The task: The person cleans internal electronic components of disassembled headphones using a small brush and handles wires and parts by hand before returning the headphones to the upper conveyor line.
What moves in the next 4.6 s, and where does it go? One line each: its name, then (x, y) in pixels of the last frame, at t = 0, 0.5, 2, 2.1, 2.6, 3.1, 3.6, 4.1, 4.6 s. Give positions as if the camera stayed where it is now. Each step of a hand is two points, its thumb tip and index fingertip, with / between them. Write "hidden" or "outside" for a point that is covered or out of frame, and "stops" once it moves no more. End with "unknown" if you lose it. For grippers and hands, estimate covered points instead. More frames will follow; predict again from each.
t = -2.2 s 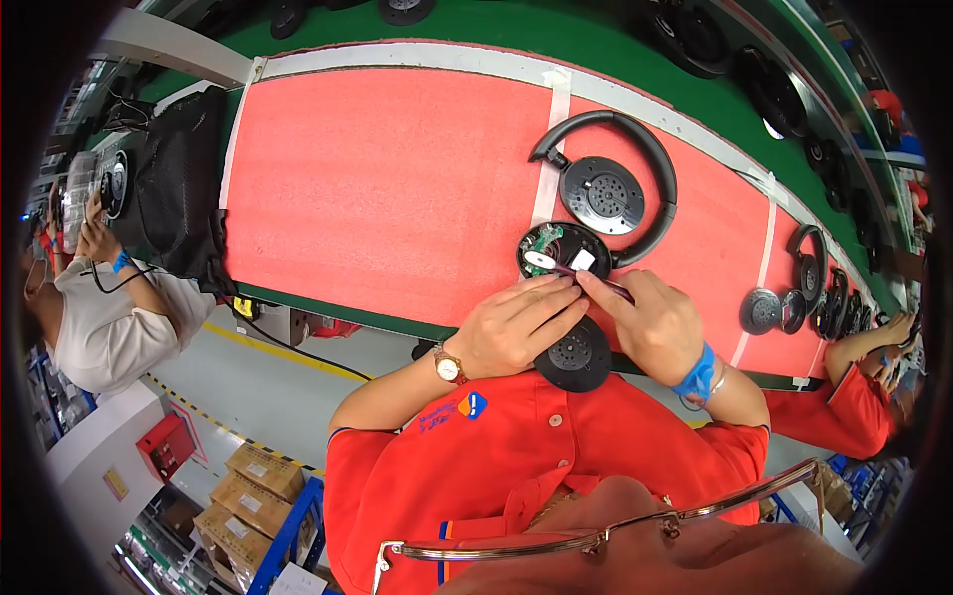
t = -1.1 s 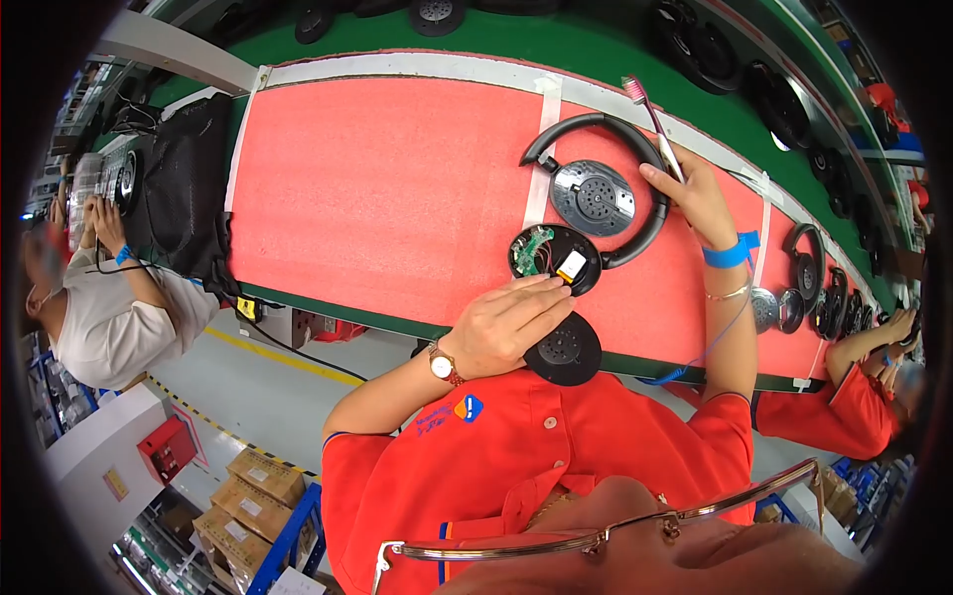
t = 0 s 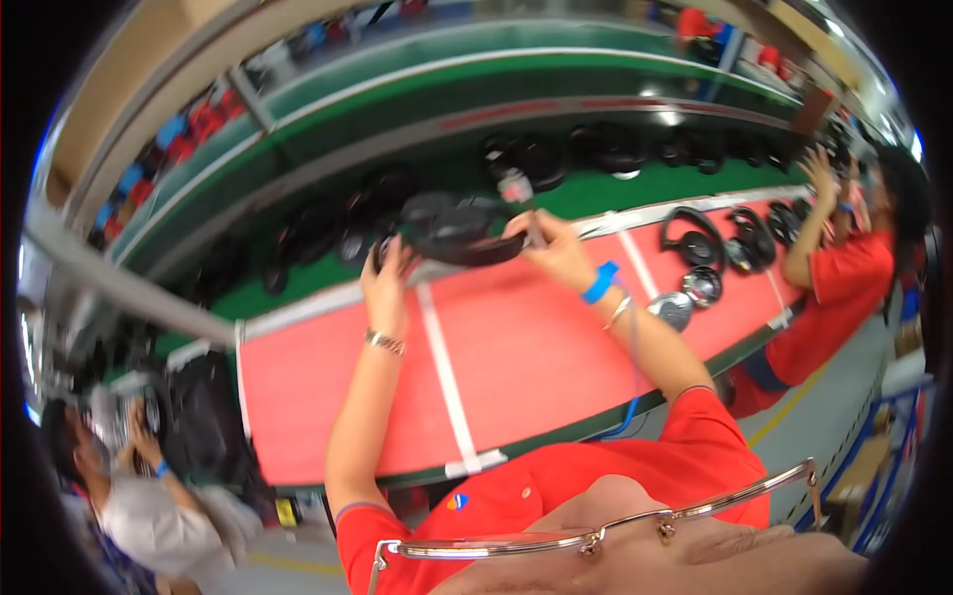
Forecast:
pink and white toothbrush: (527, 216) (545, 219) (566, 218) (568, 218) (570, 219) (577, 220) (555, 217) (548, 222) (553, 271)
black headphones with open earcup: (451, 231) (533, 215) (539, 200) (540, 199) (545, 194) (558, 192) (535, 186) (538, 158) (538, 158)
black headphones with open earcup: hidden (438, 173) (438, 173) (438, 173) (447, 171) (448, 170) (458, 151) (510, 250) (501, 305)
left hand: (395, 241)/(394, 232) (487, 224)/(473, 198) (415, 222)/(410, 212) (418, 225)/(412, 219) (438, 222)/(435, 200) (444, 206)/(438, 191) (431, 200)/(421, 185) (474, 322)/(483, 300) (509, 412)/(527, 377)
right hand: (522, 251)/(514, 235) (527, 228)/(531, 232) (548, 226)/(549, 225) (550, 225)/(550, 223) (550, 222)/(552, 221) (557, 220)/(559, 221) (536, 213)/(532, 217) (526, 223)/(518, 235) (534, 281)/(540, 299)

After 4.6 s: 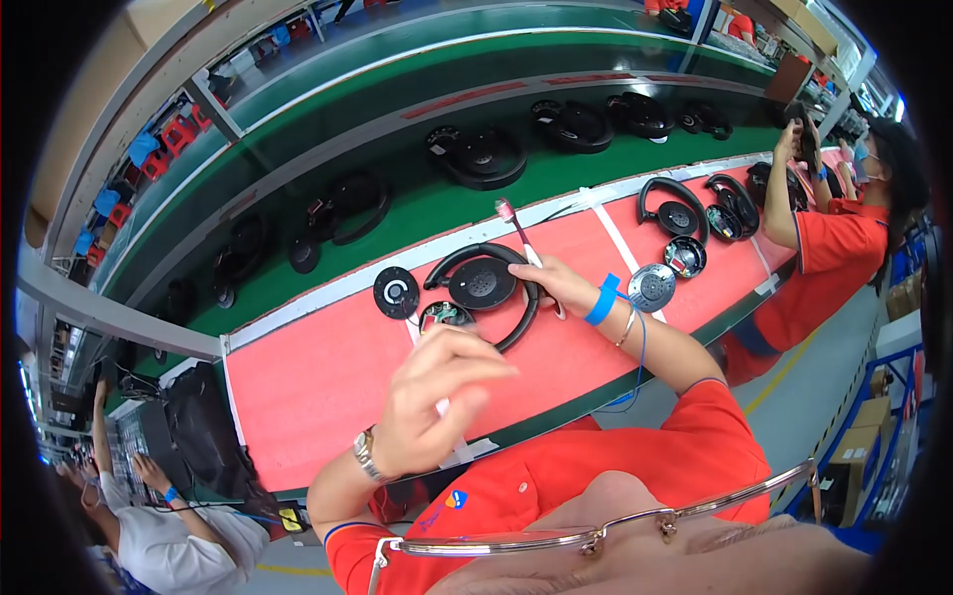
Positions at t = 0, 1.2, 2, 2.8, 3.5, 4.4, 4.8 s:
pink and white toothbrush: (530, 253) (529, 249) (532, 250) (542, 236) (541, 233) (504, 253) (525, 309)
black headphones with open earcup: (476, 295) (479, 296) (481, 294) (494, 288) (499, 286) (479, 295) (485, 293)
black headphones with open earcup: (344, 214) (370, 197) (319, 212) (327, 212) stops
left hand: (492, 405)/(507, 367) (407, 233)/(400, 208) (357, 223)/(341, 196) (410, 303)/(406, 280) (445, 370)/(426, 346) (507, 395)/(517, 379) (550, 388)/(556, 363)
right hand: (512, 265)/(520, 282) (514, 261)/(513, 268) (516, 262)/(515, 270) (526, 247)/(518, 251) (523, 243)/(516, 239) (525, 269)/(510, 246) (555, 310)/(525, 297)

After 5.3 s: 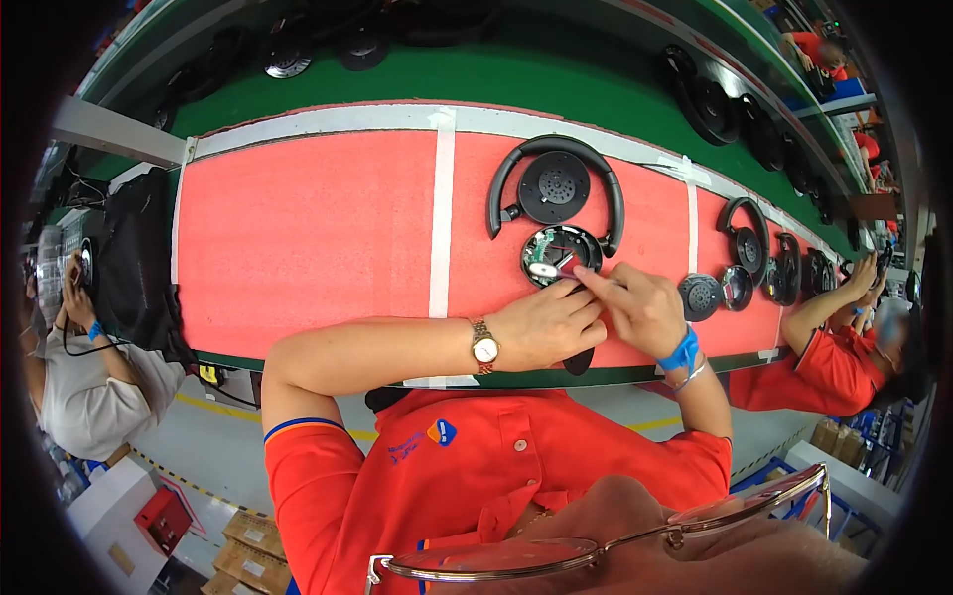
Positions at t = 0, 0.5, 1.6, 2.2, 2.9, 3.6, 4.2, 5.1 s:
pink and white toothbrush: (578, 275) (594, 245) (692, 146) (712, 137) (676, 136) (670, 141) (702, 226) (610, 215)
black headphones with open earcup: (555, 210) (557, 209) (673, 189) (710, 103) stops
black headphones with open earcup: (424, 21) (424, 21) (424, 21) (424, 21) (542, 10) (625, 122) (646, 222) (566, 247)
left hand: (559, 350)/(591, 324) (561, 349)/(589, 325) (572, 295)/(596, 298) (584, 90)/(585, 80) (543, 69)/(546, 31) (562, 163)/(572, 133) (492, 83)/(535, 104) (509, 352)/(563, 322)
right hand: (612, 296)/(580, 269) (626, 275)/(601, 243) (668, 164)/(665, 149) (689, 120)/(683, 129) (674, 120)/(670, 110) (642, 119)/(647, 140) (679, 226)/(669, 234) (631, 249)/(621, 213)

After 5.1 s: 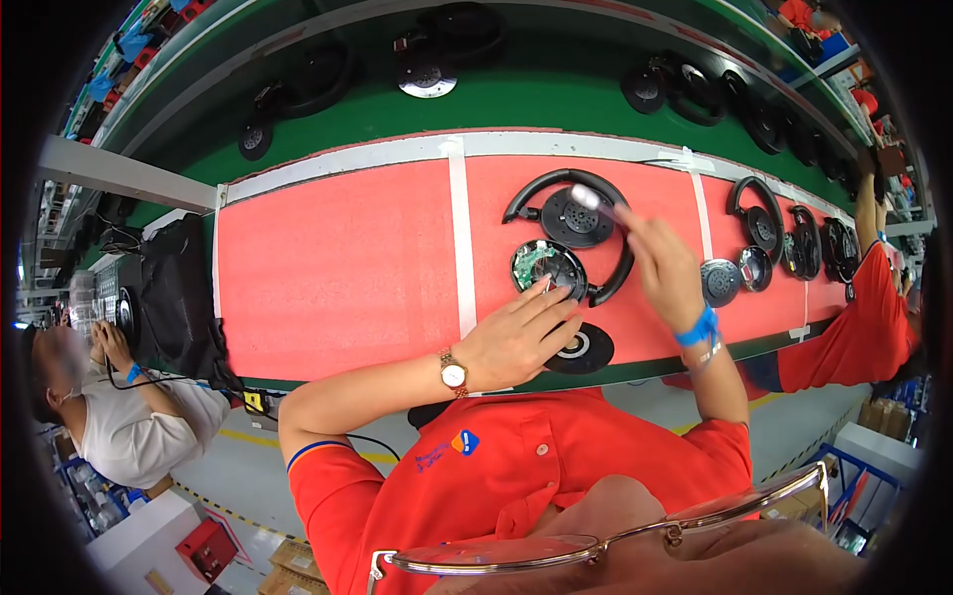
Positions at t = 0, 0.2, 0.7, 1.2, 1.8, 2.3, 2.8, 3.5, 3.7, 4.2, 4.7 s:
pink and white toothbrush: (612, 213) (586, 271) (562, 286) (572, 278) (651, 218) (672, 134) (673, 132) (666, 131) (665, 126) (657, 128) (600, 173)
black headphones with open earcup: (569, 245) (569, 239) (565, 240) (570, 241) (610, 252) (640, 121) (666, 95) (679, 92) stops
black headphones with open earcup: (447, 46) (447, 46) (447, 46) (447, 46) (447, 46) (447, 46) (447, 46) (570, 24) (583, 28) (718, 224) (581, 275)
left hand: (535, 354)/(581, 319) (539, 345)/(569, 318) (552, 344)/(570, 319) (550, 348)/(569, 321) (528, 349)/(562, 325) (545, 122)/(558, 103) (621, 90)/(618, 57) (551, 69)/(536, 55) (561, 66)/(543, 53) (586, 230)/(585, 199) (523, 350)/(548, 324)
right hand: (636, 241)/(621, 209) (623, 300)/(594, 266) (601, 315)/(568, 285) (613, 308)/(578, 277) (636, 235)/(624, 237) (656, 152)/(659, 133) (668, 112)/(657, 119) (662, 114)/(645, 112) (662, 106)/(643, 106) (639, 130)/(627, 134) (587, 191)/(576, 170)

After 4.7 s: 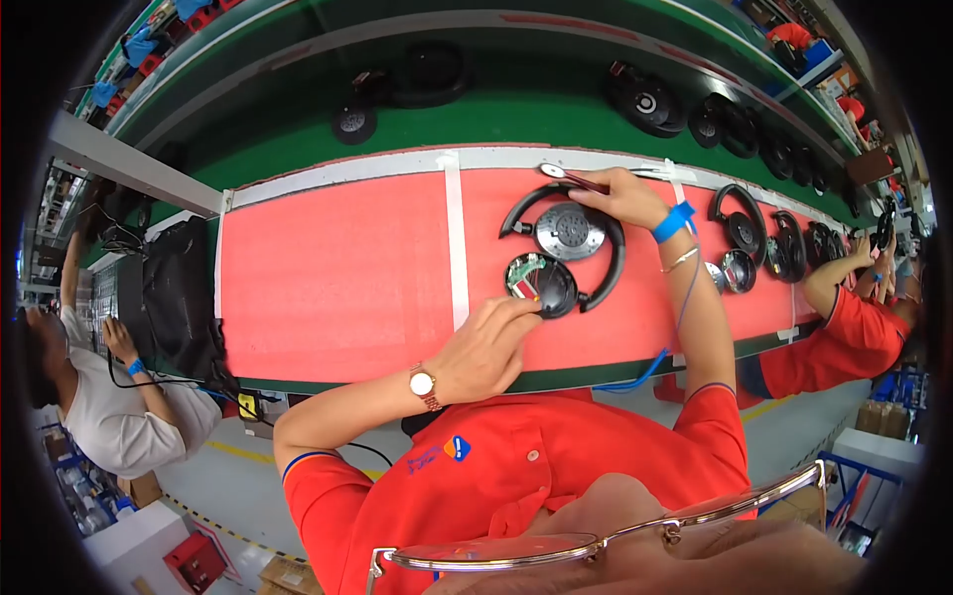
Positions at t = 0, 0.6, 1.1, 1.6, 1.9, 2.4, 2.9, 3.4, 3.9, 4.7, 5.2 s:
pink and white toothbrush: (585, 183) (577, 271) (550, 295) (560, 286) (553, 290) (581, 272) (604, 196) (688, 161) (675, 145) (672, 152) (664, 135)
black headphones with open earcup: (563, 251) (552, 242) (551, 242) (550, 243) (548, 243) (549, 242) (553, 245) (606, 145) (639, 110) (662, 109) (662, 109)
black headphones with open earcup: (410, 82) (410, 82) (410, 82) (410, 82) (410, 82) (410, 82) (410, 82) (410, 82) (410, 82) (571, 61) (570, 72)
left hand: (514, 346)/(537, 319) (541, 367)/(537, 308) (540, 360)/(546, 316) (541, 361)/(549, 315) (543, 360)/(550, 313) (542, 363)/(551, 313) (538, 375)/(546, 318) (517, 194)/(523, 172) (582, 106)/(592, 88) (563, 106)/(530, 63) (530, 105)/(521, 91)
right hand: (573, 199)/(563, 182) (611, 295)/(583, 264) (598, 317)/(559, 287) (599, 317)/(563, 286) (593, 320)/(556, 290) (609, 300)/(589, 273) (591, 212)/(595, 222) (649, 179)/(653, 161) (662, 124)/(664, 140) (676, 136)/(670, 132) (659, 121)/(651, 119)

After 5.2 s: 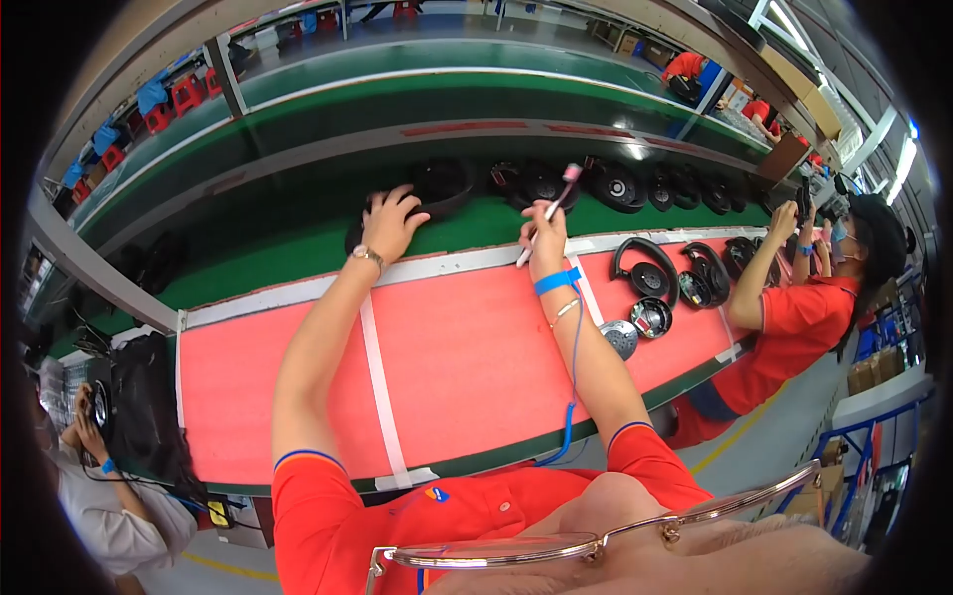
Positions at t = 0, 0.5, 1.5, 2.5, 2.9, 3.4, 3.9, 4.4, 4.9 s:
pink and white toothbrush: (548, 214) (526, 233) (495, 290) (427, 396) (434, 382) (437, 383) (471, 326) (485, 283) (499, 277)
black headphones with open earcup: (424, 190) (456, 218) (391, 356) (386, 357) (389, 357) (386, 359) (391, 359) (403, 341) (411, 313)
left hand: (424, 218)/(416, 206) (422, 256)/(395, 205) (417, 426)/(411, 394) (434, 451)/(438, 425) (435, 450)/(438, 424) (436, 450)/(436, 423) (433, 450)/(436, 426) (438, 453)/(441, 427) (400, 414)/(407, 371)
right hand: (539, 203)/(534, 203) (517, 216)/(512, 217) (486, 318)/(502, 300) (463, 411)/(423, 394) (468, 399)/(432, 379) (467, 402)/(437, 380) (482, 347)/(478, 330) (473, 295)/(471, 292) (490, 297)/(486, 292)

